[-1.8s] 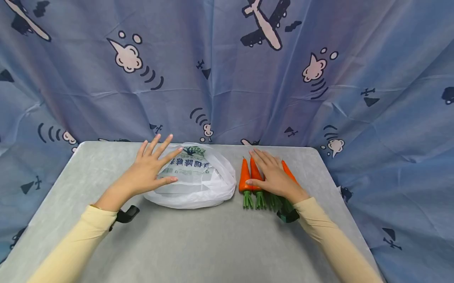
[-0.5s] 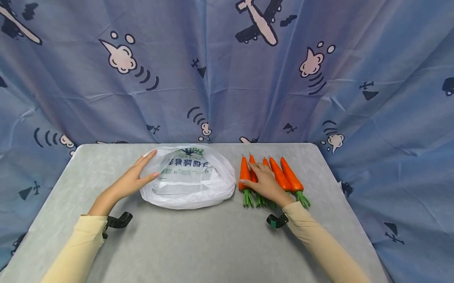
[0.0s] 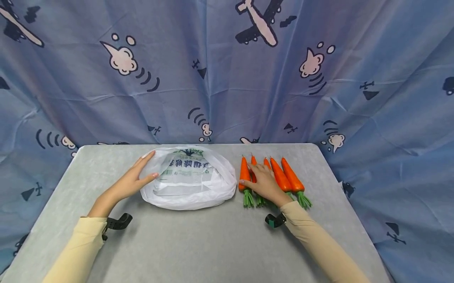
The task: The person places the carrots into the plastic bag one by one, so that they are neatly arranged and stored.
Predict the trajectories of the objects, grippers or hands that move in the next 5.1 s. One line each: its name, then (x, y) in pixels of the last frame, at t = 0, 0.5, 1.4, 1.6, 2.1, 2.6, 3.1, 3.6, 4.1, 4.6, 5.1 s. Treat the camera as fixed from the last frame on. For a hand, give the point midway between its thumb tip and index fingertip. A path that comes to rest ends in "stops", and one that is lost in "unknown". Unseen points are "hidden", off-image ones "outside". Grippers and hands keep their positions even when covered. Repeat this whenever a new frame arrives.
orange carrot with green top: (245, 178) (244, 179) (243, 178) (243, 178) (243, 177) (239, 174) (238, 174) (241, 170) (244, 165) (239, 165) (227, 169)
white printed plastic bag: (188, 178) (188, 178) (189, 178) (189, 178) (189, 178) (190, 178) (189, 178) (190, 178) (193, 178) (196, 179) (197, 178)
right hand: (251, 172) (252, 172) (249, 173) (249, 173) (249, 172) (248, 170) (246, 171) (249, 169) (252, 164) (247, 164) (236, 169)

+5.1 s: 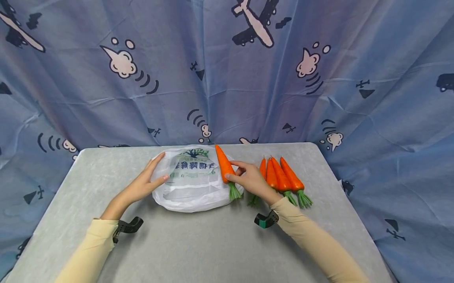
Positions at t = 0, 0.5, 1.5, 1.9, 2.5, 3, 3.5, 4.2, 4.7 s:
orange carrot with green top: (226, 169) (216, 175) (203, 178) (197, 177) (194, 176) (188, 174) (185, 175) (178, 179) (177, 179)
right hand: (235, 169) (225, 175) (212, 176) (206, 175) (202, 172) (196, 172) (194, 173) (191, 173) (187, 178)

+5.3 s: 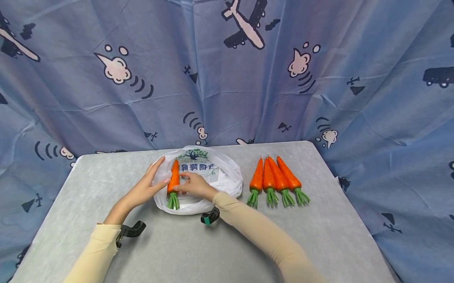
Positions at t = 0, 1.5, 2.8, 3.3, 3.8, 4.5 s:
right hand: (184, 181) (233, 167) (263, 168) (266, 171) (264, 173) (261, 173)

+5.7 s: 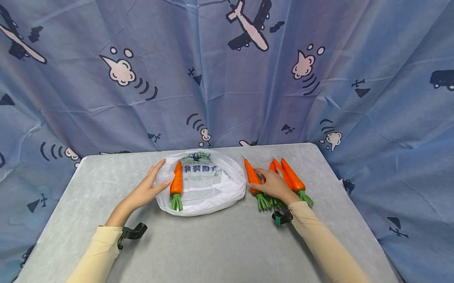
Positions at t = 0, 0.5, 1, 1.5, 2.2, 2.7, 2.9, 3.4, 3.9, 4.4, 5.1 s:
orange carrot with green top: (254, 180) (254, 179) (254, 177) (255, 171) (249, 167) (242, 169) (238, 171) (230, 174) (225, 179) (220, 181) (212, 182)
right hand: (258, 176) (258, 176) (260, 173) (260, 166) (254, 162) (247, 164) (244, 165) (236, 170) (230, 174) (225, 176) (216, 177)

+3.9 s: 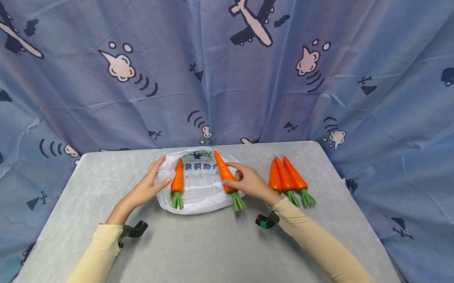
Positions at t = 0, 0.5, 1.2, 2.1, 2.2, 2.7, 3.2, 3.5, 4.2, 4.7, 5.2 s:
orange carrot with green top: (226, 178) (221, 179) (213, 181) (201, 184) (200, 184) (195, 181) (193, 180) (191, 179) stops
right hand: (232, 173) (226, 175) (218, 176) (207, 178) (206, 177) (201, 175) (199, 173) (198, 173) (196, 173) stops

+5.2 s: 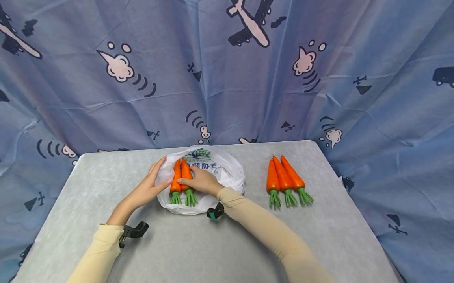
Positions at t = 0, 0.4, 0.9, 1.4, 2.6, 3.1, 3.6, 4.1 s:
right hand: (192, 174) (193, 173) (195, 173) (203, 169) (260, 166) (277, 168) (283, 172) (281, 172)

